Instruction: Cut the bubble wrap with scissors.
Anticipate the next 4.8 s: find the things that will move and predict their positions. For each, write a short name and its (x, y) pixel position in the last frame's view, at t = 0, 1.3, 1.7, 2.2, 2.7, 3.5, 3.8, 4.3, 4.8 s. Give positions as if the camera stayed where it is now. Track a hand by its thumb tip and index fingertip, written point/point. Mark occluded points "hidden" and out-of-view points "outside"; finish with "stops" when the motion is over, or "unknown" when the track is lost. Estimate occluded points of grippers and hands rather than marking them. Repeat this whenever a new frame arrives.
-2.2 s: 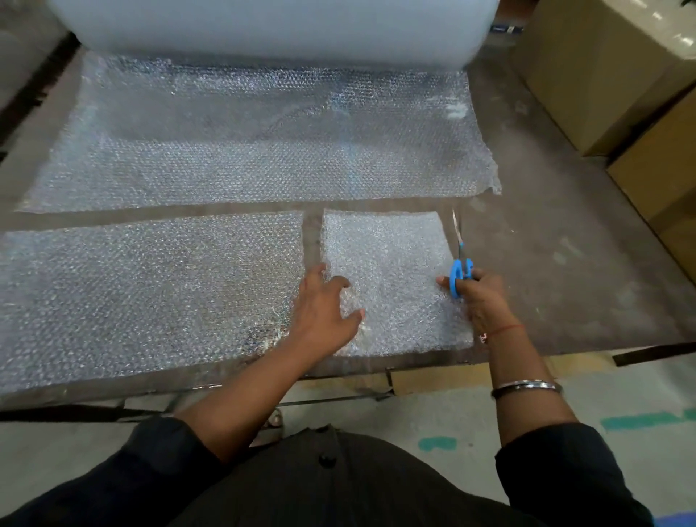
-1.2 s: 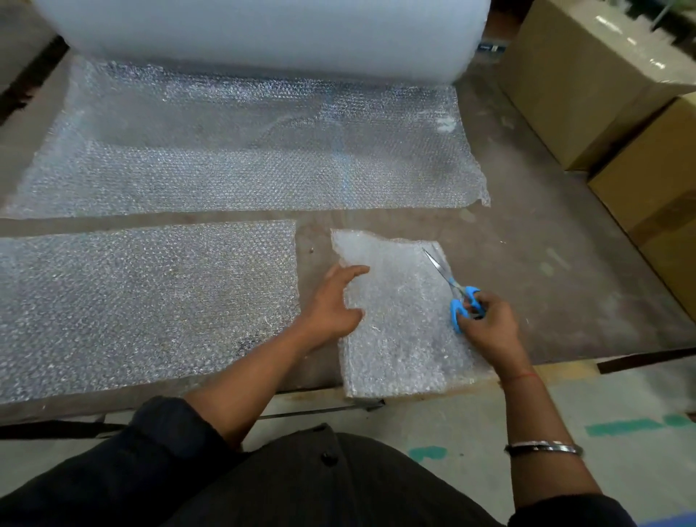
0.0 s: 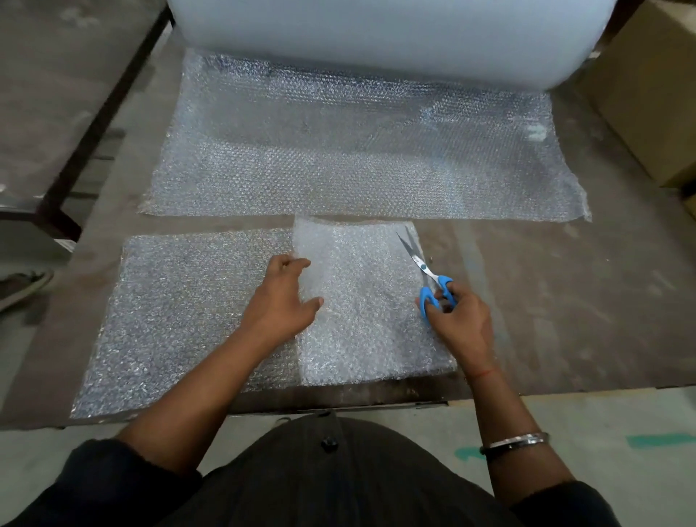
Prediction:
blue-handled scissors: (427, 274) (295, 408) (284, 464) (279, 464) (275, 442) (278, 435) (277, 414) (274, 410) (267, 398)
left hand: (323, 300)/(306, 259) (262, 386)/(258, 365) (262, 398)/(265, 386) (257, 385)/(258, 381) (255, 370)/(244, 339) (254, 375)/(246, 340) (253, 376)/(244, 340) (253, 376)/(242, 338) (251, 380)/(238, 331)
right hand: (424, 298)/(436, 292) (283, 397)/(292, 453) (267, 461)/(278, 514) (257, 462)/(272, 502) (256, 444)/(270, 483) (262, 435)/(278, 478) (262, 412)/(275, 456) (259, 411)/(271, 450) (253, 393)/(266, 434)

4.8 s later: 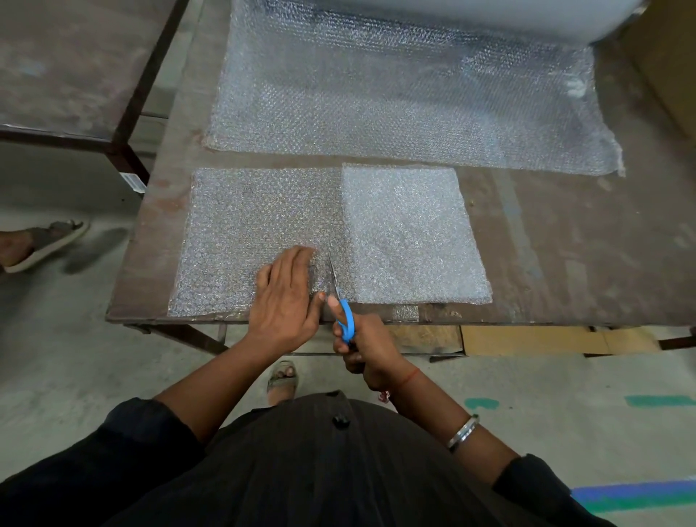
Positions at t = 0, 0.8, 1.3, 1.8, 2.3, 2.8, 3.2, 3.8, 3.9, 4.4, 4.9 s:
blue-handled scissors: (340, 302) (341, 284) (341, 279) (337, 271) (336, 252) (332, 238) (328, 225) (326, 207) (326, 203) (323, 187) (329, 179)
left hand: (319, 293)/(306, 252) (328, 285)/(298, 235) (338, 277)/(298, 226) (336, 281)/(300, 228) (336, 278)/(302, 228) stops
right hand: (329, 296)/(339, 332) (331, 276)/(335, 306) (328, 271)/(331, 298) (325, 266)/(335, 297) (323, 245)/(329, 272) (319, 232)/(322, 253) (316, 221)/(325, 248) (311, 200)/(320, 228) (312, 195)/(321, 225) (311, 178)/(322, 209) (315, 171)/(324, 195)

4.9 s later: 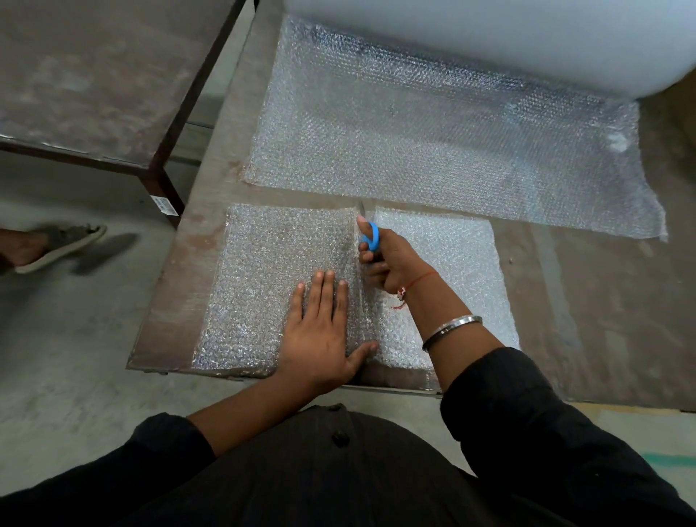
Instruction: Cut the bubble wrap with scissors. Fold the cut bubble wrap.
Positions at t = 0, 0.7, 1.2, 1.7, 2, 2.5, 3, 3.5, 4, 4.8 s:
blue-handled scissors: (369, 228) (470, 272) (546, 291) (605, 324) (602, 330) (611, 334) stops
stack of bubble wrap squares: (446, 286) (445, 293) (456, 301) (462, 299) stops
bubble wrap sheet: (285, 287) (285, 287) (285, 287) (285, 287) (285, 287) (285, 287) (289, 288) (286, 311) (291, 272) (286, 269)
cut bubble wrap piece: hidden (433, 296) (445, 304) stops
left hand: (375, 337)/(337, 280) (374, 314)/(338, 260) (467, 330)/(441, 278) (558, 341)/(541, 284) (574, 345)/(558, 285) (511, 333)/(494, 270) (293, 376)/(264, 294) (202, 377)/(222, 356) (229, 242)/(213, 260) (286, 286)/(279, 243)
right hand: (355, 221)/(364, 248) (464, 279)/(456, 295) (547, 299)/(538, 304) (624, 332)/(633, 341) (634, 338)/(630, 329) (535, 312)/(567, 273) (313, 372)/(331, 300) (333, 374)/(325, 363) (340, 266)/(351, 250) (295, 279)/(311, 244)

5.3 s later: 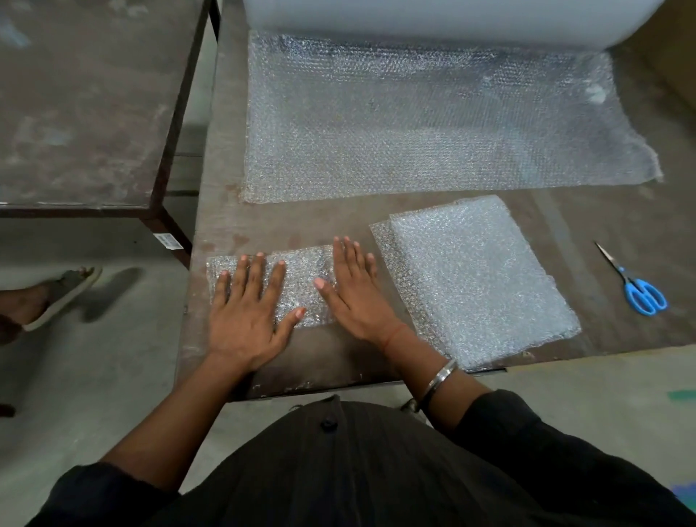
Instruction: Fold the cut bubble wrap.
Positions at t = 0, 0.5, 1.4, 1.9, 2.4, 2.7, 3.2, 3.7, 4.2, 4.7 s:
stack of bubble wrap squares: (481, 278) (473, 280) (543, 217) (537, 217) (494, 274) (484, 284) stops
cut bubble wrap piece: (465, 285) (458, 286) (559, 220) (559, 218) (519, 274) (533, 287) (522, 290) (530, 286) (515, 282) (505, 275)
left hand: (298, 306)/(276, 262) (454, 319)/(429, 270) (600, 237)/(530, 228) (584, 226)/(551, 200) (466, 282)/(440, 255) (523, 342)/(504, 283) (521, 367)/(502, 314) (509, 314)/(492, 299) (510, 321)/(465, 302) (447, 319)/(443, 300)
right hand: (319, 280)/(340, 241) (545, 287)/(584, 291) (645, 273)/(610, 232) (602, 305)/(672, 231) (544, 336)/(532, 294) (578, 371)/(574, 293) (595, 337)/(592, 337) (590, 263)/(587, 265) (586, 259)/(580, 263) (576, 259)/(574, 257)

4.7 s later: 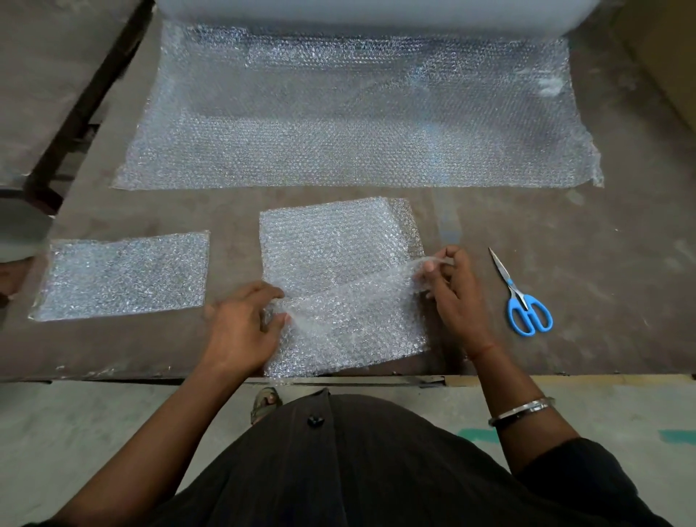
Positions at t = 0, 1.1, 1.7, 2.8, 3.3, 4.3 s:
cut bubble wrap piece: (348, 277) (347, 238) (350, 226) (350, 229) (351, 224) (366, 151)
left hand: (279, 319)/(280, 299) (266, 224)/(268, 234) (269, 209)/(266, 213) (325, 254)/(311, 214) (330, 252)/(312, 211) (306, 242)/(293, 162)
right hand: (427, 265)/(432, 262) (408, 230)/(416, 247) (408, 214)/(417, 233) (396, 261)/(395, 232) (408, 222)/(407, 216) (393, 249)/(424, 170)

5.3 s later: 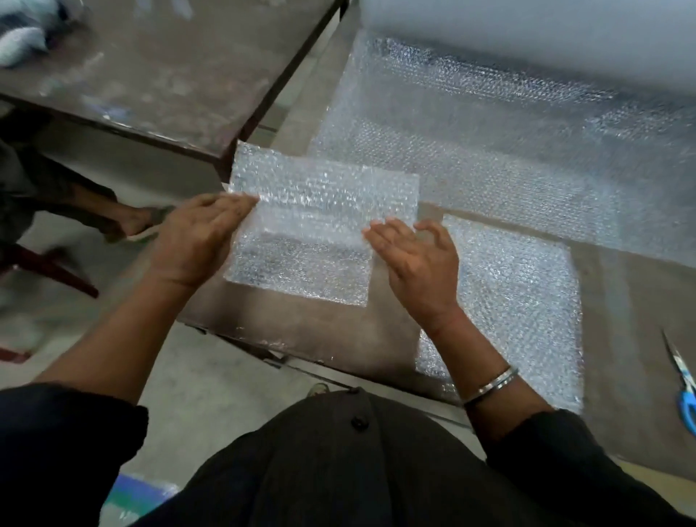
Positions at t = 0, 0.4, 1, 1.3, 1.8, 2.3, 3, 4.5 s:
cut bubble wrap piece: (324, 198) (308, 252) (302, 255) stops
left hand: (226, 211)/(248, 191) (237, 280)/(252, 245) (330, 277)/(310, 220) (451, 345)/(461, 300) (470, 373)/(471, 356) (483, 343)/(471, 343) (449, 340)/(453, 303) (424, 315)/(449, 306)
right hand: (399, 243)/(373, 227) (356, 302)/(355, 264) (353, 289)/(379, 244) (533, 340)/(534, 312) (578, 406)/(565, 389) (581, 415)/(569, 366) (565, 358)/(569, 337) (588, 370)/(584, 350)

